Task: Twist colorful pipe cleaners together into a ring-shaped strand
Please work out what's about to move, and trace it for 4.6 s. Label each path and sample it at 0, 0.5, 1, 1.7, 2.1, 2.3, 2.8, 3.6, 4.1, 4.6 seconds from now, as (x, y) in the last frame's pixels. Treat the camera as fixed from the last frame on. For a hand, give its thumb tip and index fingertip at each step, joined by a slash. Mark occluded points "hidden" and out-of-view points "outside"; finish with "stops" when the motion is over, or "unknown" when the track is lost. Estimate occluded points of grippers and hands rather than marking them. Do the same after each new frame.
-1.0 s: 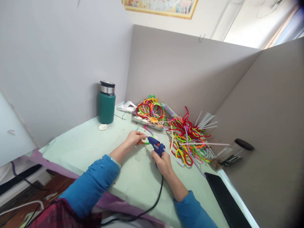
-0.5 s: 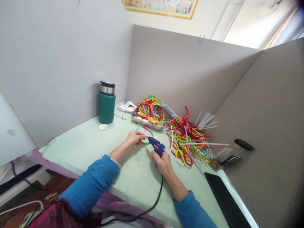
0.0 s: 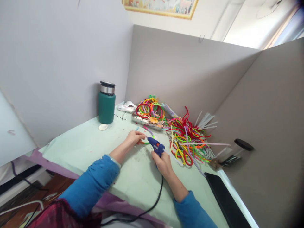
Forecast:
blue hot glue gun: (156, 146) (158, 145) (158, 145) (157, 145) (126, 136) (101, 131) stops
multicolored pipe cleaner ring: (146, 142) (146, 142) (146, 142) (146, 142) (146, 142) (146, 142) (143, 139) (152, 131) (152, 131) (150, 133)
small pale pink ornament: (146, 138) (146, 138) (146, 138) (146, 138) (114, 111) (101, 104) (141, 125) (145, 132) (147, 136) hidden
left hand: (148, 136)/(145, 137) (149, 136)/(146, 137) (149, 136)/(146, 137) (148, 136)/(146, 137) (116, 112)/(115, 113) (99, 104)/(100, 105) (142, 124)/(141, 127) (149, 134)/(151, 132) (150, 135)/(151, 132) (151, 133)/(149, 137)
right hand: (153, 151)/(154, 159) (154, 151)/(153, 158) (154, 151)/(154, 157) (153, 150)/(153, 158) (124, 141)/(129, 140) (100, 138)/(108, 132) (150, 143)/(146, 142) (153, 135)/(152, 137) (154, 135)/(153, 136) (151, 138)/(149, 138)

